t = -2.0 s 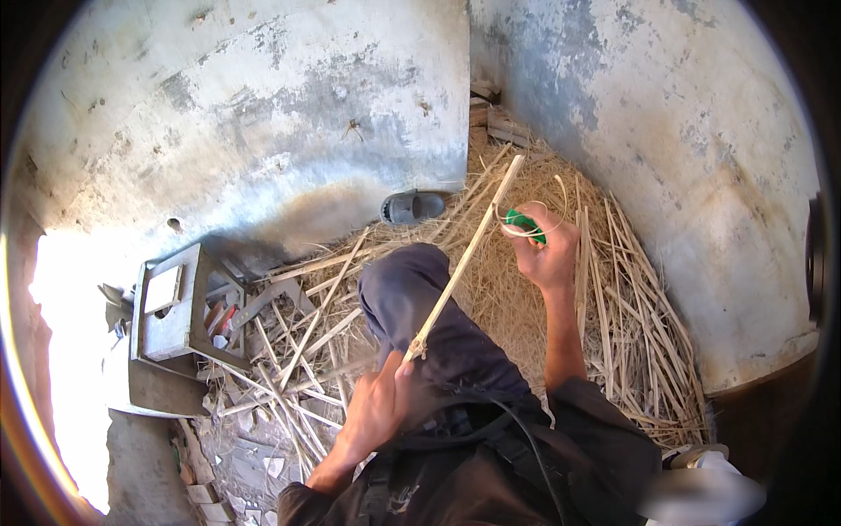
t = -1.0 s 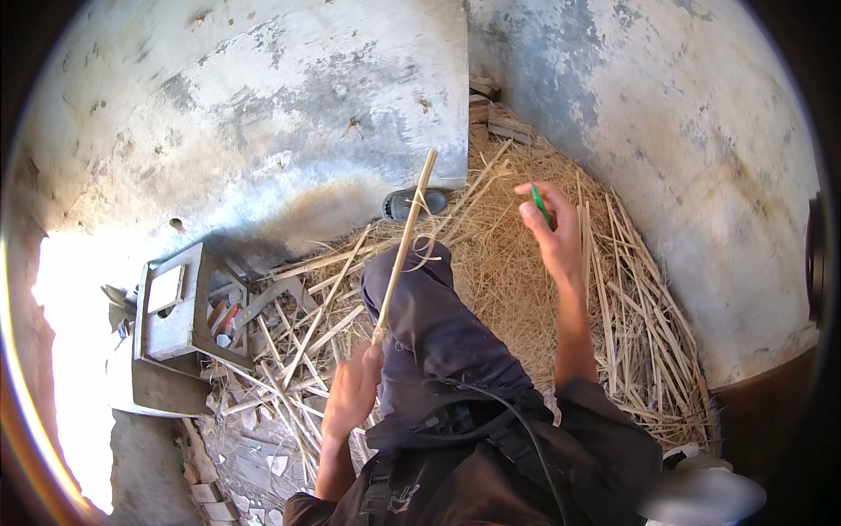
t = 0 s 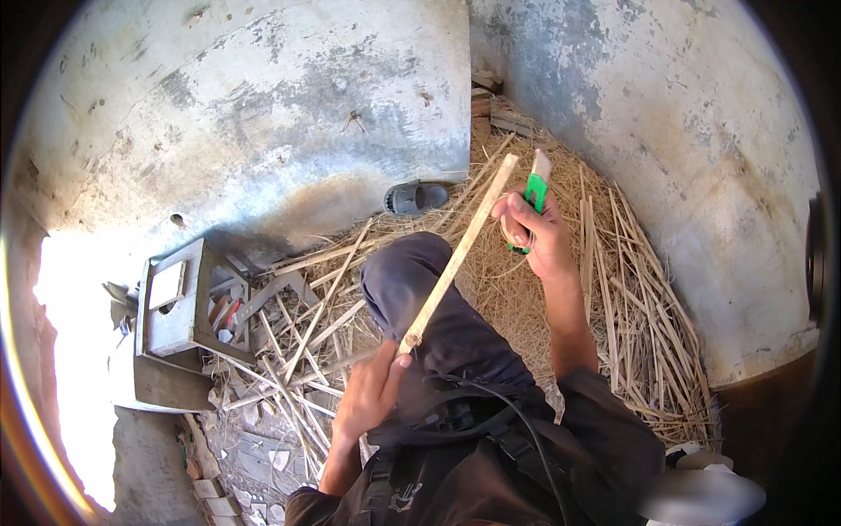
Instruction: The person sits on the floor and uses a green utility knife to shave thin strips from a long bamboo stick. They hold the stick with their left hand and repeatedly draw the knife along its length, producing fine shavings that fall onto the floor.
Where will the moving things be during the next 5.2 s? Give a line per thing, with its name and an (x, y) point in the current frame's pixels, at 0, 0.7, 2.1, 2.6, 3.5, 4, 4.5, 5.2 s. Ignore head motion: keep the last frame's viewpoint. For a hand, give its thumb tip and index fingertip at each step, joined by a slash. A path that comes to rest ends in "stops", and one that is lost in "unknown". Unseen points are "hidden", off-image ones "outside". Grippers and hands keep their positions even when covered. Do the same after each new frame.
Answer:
long bamboo stick: (451, 268) (406, 239) (454, 233) (468, 281) (462, 250) (455, 258) (450, 274) (455, 246)
green utility knife: (535, 195) (537, 209) (467, 282) (582, 177) (483, 285) (505, 252) (538, 208) (473, 276)
left hand: (403, 359)/(396, 361) (366, 333)/(395, 360) (404, 338)/(403, 373) (403, 369)/(403, 396) (410, 356)/(416, 354) (407, 358)/(404, 382) (403, 369)/(404, 379) (406, 345)/(405, 360)
right hand: (516, 196)/(500, 208) (523, 212)/(527, 190) (451, 298)/(470, 271) (571, 189)/(562, 184) (464, 298)/(474, 272) (488, 257)/(495, 236) (520, 207)/(525, 193) (456, 291)/(469, 266)

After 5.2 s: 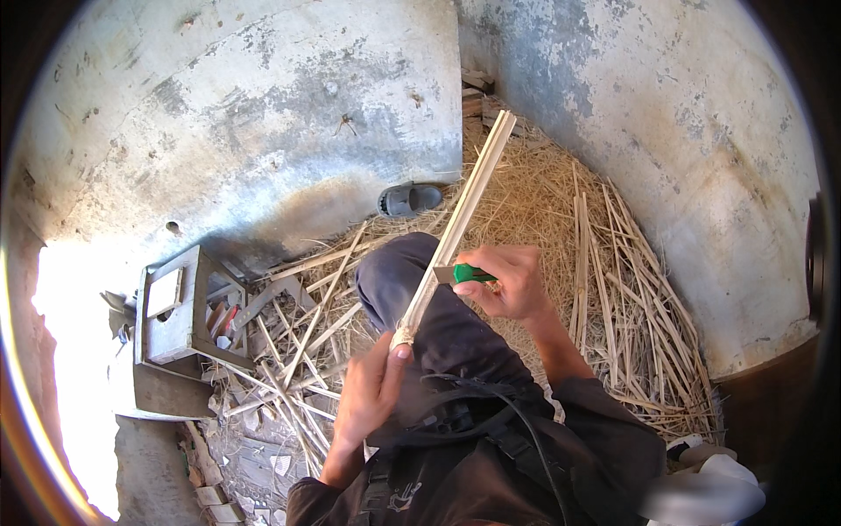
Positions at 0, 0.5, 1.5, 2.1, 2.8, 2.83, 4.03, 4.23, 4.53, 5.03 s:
long bamboo stick: (448, 245) (450, 245) (437, 273) (378, 270) (451, 260) (451, 260) (434, 208) (456, 207) (460, 202) (451, 201)
green utility knife: (467, 274) (473, 270) (513, 203) (542, 180) (504, 213) (504, 214) (452, 283) (439, 303) stops
left hand: (402, 344)/(402, 359) (406, 347)/(405, 370) (397, 365)/(394, 382) (354, 357)/(368, 374) (405, 343)/(420, 354) (404, 342)/(420, 354) (394, 315)/(400, 305) (406, 319)/(400, 303) (414, 321)/(404, 302) (408, 322)/(403, 318)
right hand: (450, 288)/(462, 264) (454, 285)/(469, 261) (496, 203)/(500, 195) (539, 182)/(534, 187) (473, 222)/(454, 211) (473, 222)/(454, 211) (440, 299)/(441, 272) (424, 320)/(429, 288) stops

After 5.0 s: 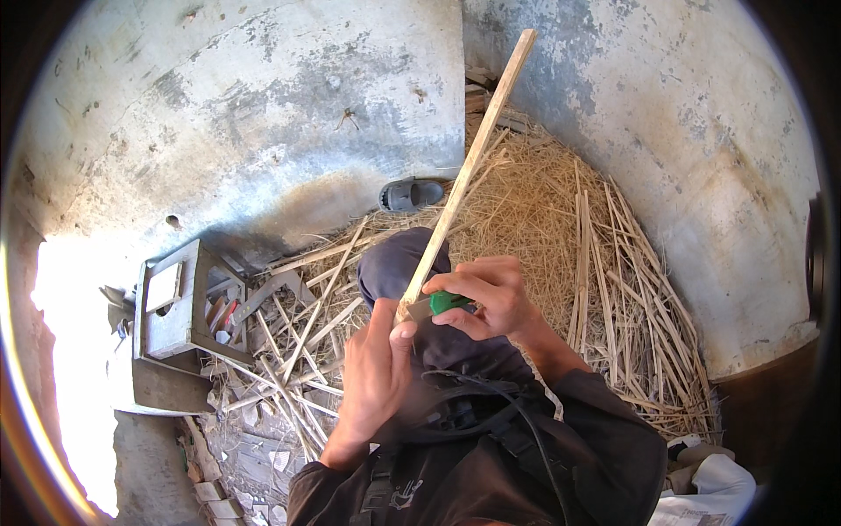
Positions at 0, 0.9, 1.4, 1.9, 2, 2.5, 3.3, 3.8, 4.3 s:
long bamboo stick: (456, 195) (460, 195) (462, 201) (466, 199) (464, 198) (459, 207) (457, 227) (429, 221) (466, 211)
green utility knife: (443, 302) (444, 300) (459, 312) (447, 301) (445, 300) (446, 294) (541, 184) (464, 276) (447, 302)
left hand: (412, 317)/(406, 312) (407, 316)/(403, 308) (406, 319)/(407, 322) (411, 319)/(408, 324) (411, 319)/(409, 323) (409, 317)/(408, 323) (401, 332)/(401, 336) (393, 327)/(388, 330) (415, 325)/(401, 326)
right hand: (429, 320)/(433, 288) (432, 315)/(440, 283) (447, 335)/(441, 307) (434, 318)/(437, 283) (433, 315)/(438, 281) (436, 308)/(443, 274) (527, 202)/(526, 188) (448, 286)/(453, 263) (430, 321)/(438, 288)

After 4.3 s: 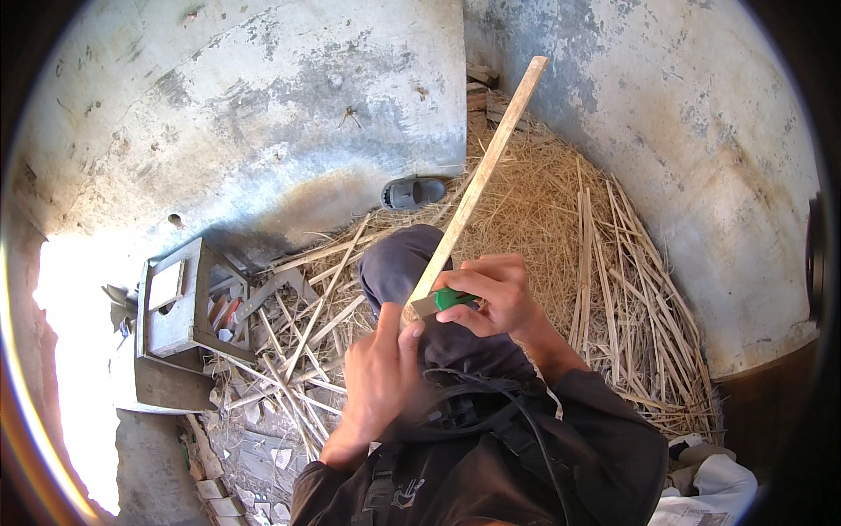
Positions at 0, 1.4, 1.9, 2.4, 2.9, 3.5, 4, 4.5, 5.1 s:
long bamboo stick: (467, 208) (467, 204) (424, 218) (465, 218) (458, 226) (461, 234) (453, 236) (448, 236) (390, 248)
green utility knife: (448, 299) (459, 279) (520, 224) (464, 280) (479, 257) (514, 217) (525, 188) (517, 185) (537, 173)
left hand: (416, 321)/(402, 322) (418, 314)/(399, 316) (393, 325)/(383, 329) (414, 326)/(400, 332) (415, 333)/(400, 336) (411, 334)/(401, 335) (407, 335)/(398, 336) (403, 332)/(393, 338) (365, 326)/(374, 347)
right hand: (431, 318)/(439, 285) (442, 293)/(460, 257) (505, 229)/(507, 216) (447, 295)/(452, 263) (460, 269)/(468, 237) (494, 221)/(501, 200) (504, 190)/(512, 169) (498, 187)/(505, 165) (534, 176)/(536, 175)

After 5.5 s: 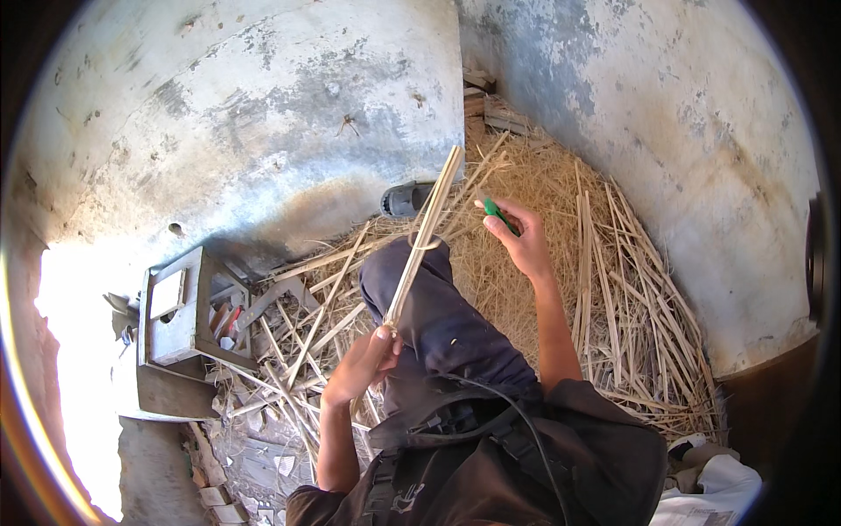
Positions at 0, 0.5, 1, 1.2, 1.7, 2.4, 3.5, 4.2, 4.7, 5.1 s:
long bamboo stick: (417, 252) (427, 251) (426, 253) (432, 257) (418, 251) (437, 223) (453, 183) (240, 136) (325, 118) (380, 112)
green utility knife: (495, 213) (500, 198) (494, 199) (518, 177) (517, 177) (495, 166) (530, 95) (492, 146) (480, 156) (522, 158)
left hand: (380, 325)/(397, 354) (392, 329)/(392, 345) (394, 336)/(388, 347) (398, 338)/(391, 349) (382, 319)/(407, 351) (407, 261)/(436, 276) (459, 176)/(476, 196) outside unknown
right hand: (484, 221)/(482, 209) (484, 206)/(486, 185) (484, 203)/(490, 185) (505, 178)/(511, 165) (512, 185)/(504, 174) (461, 174)/(448, 169) (501, 81)/(501, 83) (469, 148)/(457, 143) (472, 146)/(452, 143) (525, 141)/(516, 123)

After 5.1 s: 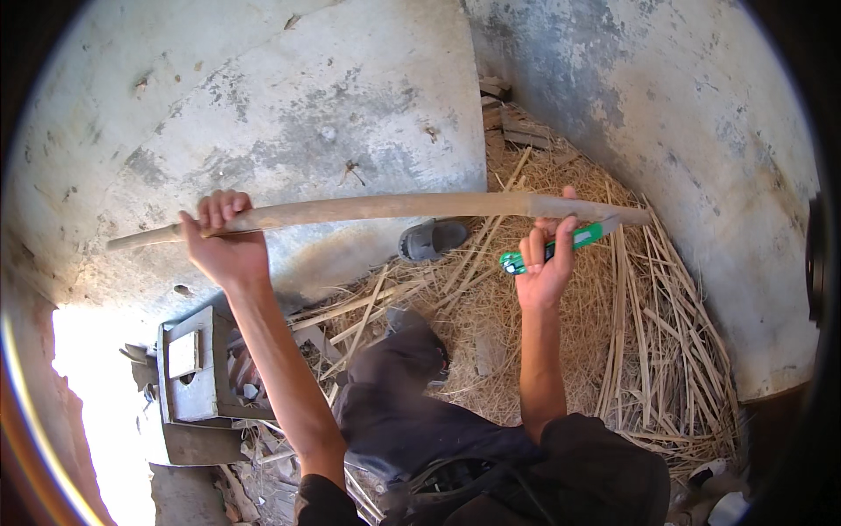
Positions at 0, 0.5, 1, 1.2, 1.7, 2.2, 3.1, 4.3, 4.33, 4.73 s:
long bamboo stick: (381, 206) (474, 258) (454, 276) (440, 293) (459, 282) (433, 281) (467, 297) (432, 296) (431, 296) (441, 303)
green utility knife: (568, 241) (616, 224) (533, 234) (495, 245) (488, 270) (446, 313) (527, 258) (449, 316) (447, 315) (469, 256)
left hand: (181, 217)/(204, 225) (346, 326)/(362, 323) (402, 324)/(378, 277) (439, 330)/(449, 324) (448, 338)/(458, 340) (430, 339)/(437, 343) (448, 371)/(454, 376) (423, 357)/(430, 369) (423, 357)/(429, 369) (431, 365)/(436, 375)
right hand: (573, 223)/(559, 189) (619, 198)/(597, 195) (520, 211)/(499, 214) (477, 233)/(458, 240) (459, 279)/(460, 271) (437, 330)/(443, 302) (521, 261)/(516, 255) (438, 329)/(450, 305) (437, 328)/(449, 305) (452, 266)/(467, 254)

